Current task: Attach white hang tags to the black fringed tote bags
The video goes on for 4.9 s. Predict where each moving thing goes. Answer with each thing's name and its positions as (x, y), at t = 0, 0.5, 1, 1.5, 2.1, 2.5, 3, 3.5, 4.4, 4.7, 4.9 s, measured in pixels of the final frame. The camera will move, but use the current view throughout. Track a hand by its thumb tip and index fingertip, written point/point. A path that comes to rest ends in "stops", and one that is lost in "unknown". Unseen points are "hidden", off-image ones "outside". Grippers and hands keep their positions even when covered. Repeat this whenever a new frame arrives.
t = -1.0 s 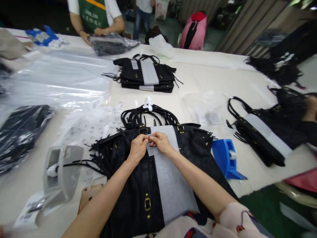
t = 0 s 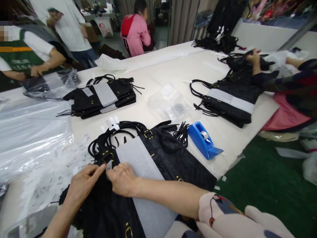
grey-white hang tag: (109, 166) (100, 197) stops
white barcode hang tag: hidden hidden (167, 130) (166, 132) (163, 136) (147, 148) (117, 176) (119, 178) (121, 181) (128, 183) (132, 184)
left hand: (103, 166)/(100, 170) (174, 129)/(169, 127) (175, 142)/(167, 142) (175, 142)/(168, 142) (151, 140)/(156, 134) (126, 159)/(126, 159) (101, 175)/(103, 174) (79, 181)/(87, 181) (106, 175)/(109, 174) (103, 177)/(107, 177) (101, 178)/(106, 176)
right hand: (111, 183)/(106, 174) (158, 167)/(159, 170) (168, 132)/(168, 127) unknown

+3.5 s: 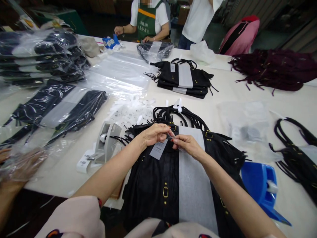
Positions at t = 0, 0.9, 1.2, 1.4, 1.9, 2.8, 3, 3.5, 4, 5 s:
white barcode hang tag: (190, 150) (188, 153) (192, 159) (194, 163) (191, 155) hidden hidden hidden hidden hidden
left hand: (172, 130)/(171, 133) (179, 140)/(179, 140) (171, 138)/(171, 140) (171, 138)/(171, 139) (171, 125)/(170, 125) (171, 128)/(174, 128) (170, 127)/(172, 129) (166, 125)/(168, 124) (166, 125)/(167, 125) (166, 123)/(164, 122)
right hand: (174, 141)/(173, 144) (183, 141)/(181, 145) (185, 145)/(184, 146) (176, 142)/(174, 131) (180, 128)/(181, 133) (176, 128)/(175, 131) (176, 128)/(174, 131) (172, 128)/(170, 129) stops

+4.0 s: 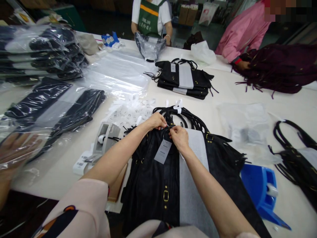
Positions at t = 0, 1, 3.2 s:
left hand: (166, 127)/(167, 126) (167, 125)/(165, 124) (149, 159)/(150, 152)
right hand: (172, 130)/(170, 130) (174, 130)/(171, 130) (179, 144)/(175, 138)

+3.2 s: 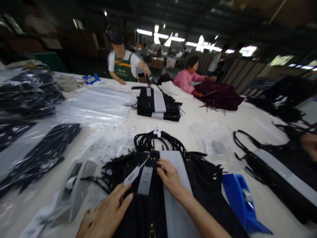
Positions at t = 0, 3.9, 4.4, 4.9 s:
right hand: (155, 177)/(151, 171) (187, 195)/(181, 188) (191, 197)/(185, 191) (169, 178)/(167, 172)

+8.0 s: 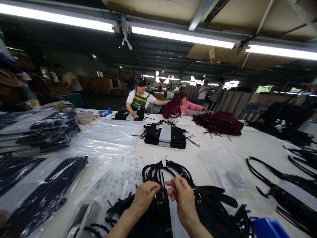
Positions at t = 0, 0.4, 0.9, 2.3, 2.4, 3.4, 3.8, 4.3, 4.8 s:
grey-white hang tag: hidden hidden hidden hidden hidden (199, 196) (199, 196) (194, 194) (189, 194)
left hand: (159, 186)/(162, 190) (149, 181)/(153, 185) (134, 187)/(140, 179) (142, 185)/(143, 183) (146, 187)/(148, 188) (147, 192)/(154, 180) (153, 222)/(152, 224) (154, 197)/(158, 194) (152, 199)/(158, 197)
right hand: (176, 177)/(172, 181) (170, 174)/(168, 179) (156, 175)/(154, 181) (184, 157)/(182, 158) (183, 162)/(182, 162) (168, 195)/(168, 198) (168, 197)/(168, 200) (166, 196)/(165, 202) (163, 195)/(158, 200)

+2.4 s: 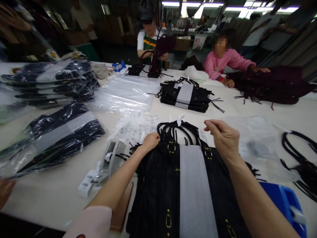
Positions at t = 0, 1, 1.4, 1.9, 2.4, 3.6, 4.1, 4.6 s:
grey-white hang tag: hidden (212, 156) (211, 155) (206, 153) (200, 151) (195, 152) (193, 147) (187, 149)
left hand: (159, 139)/(160, 139) (160, 143)/(167, 135) (163, 162)/(163, 163) (166, 147)/(169, 146) (164, 148)/(169, 148) (171, 146)/(172, 148) (171, 144)/(171, 145) (173, 146)/(173, 147)
right hand: (205, 123)/(203, 123) (179, 149)/(179, 150) (179, 150)/(178, 152) (176, 148)/(175, 152) (174, 147)/(169, 149) (177, 149)/(171, 145) (190, 155)/(189, 148) (184, 152)/(184, 146)

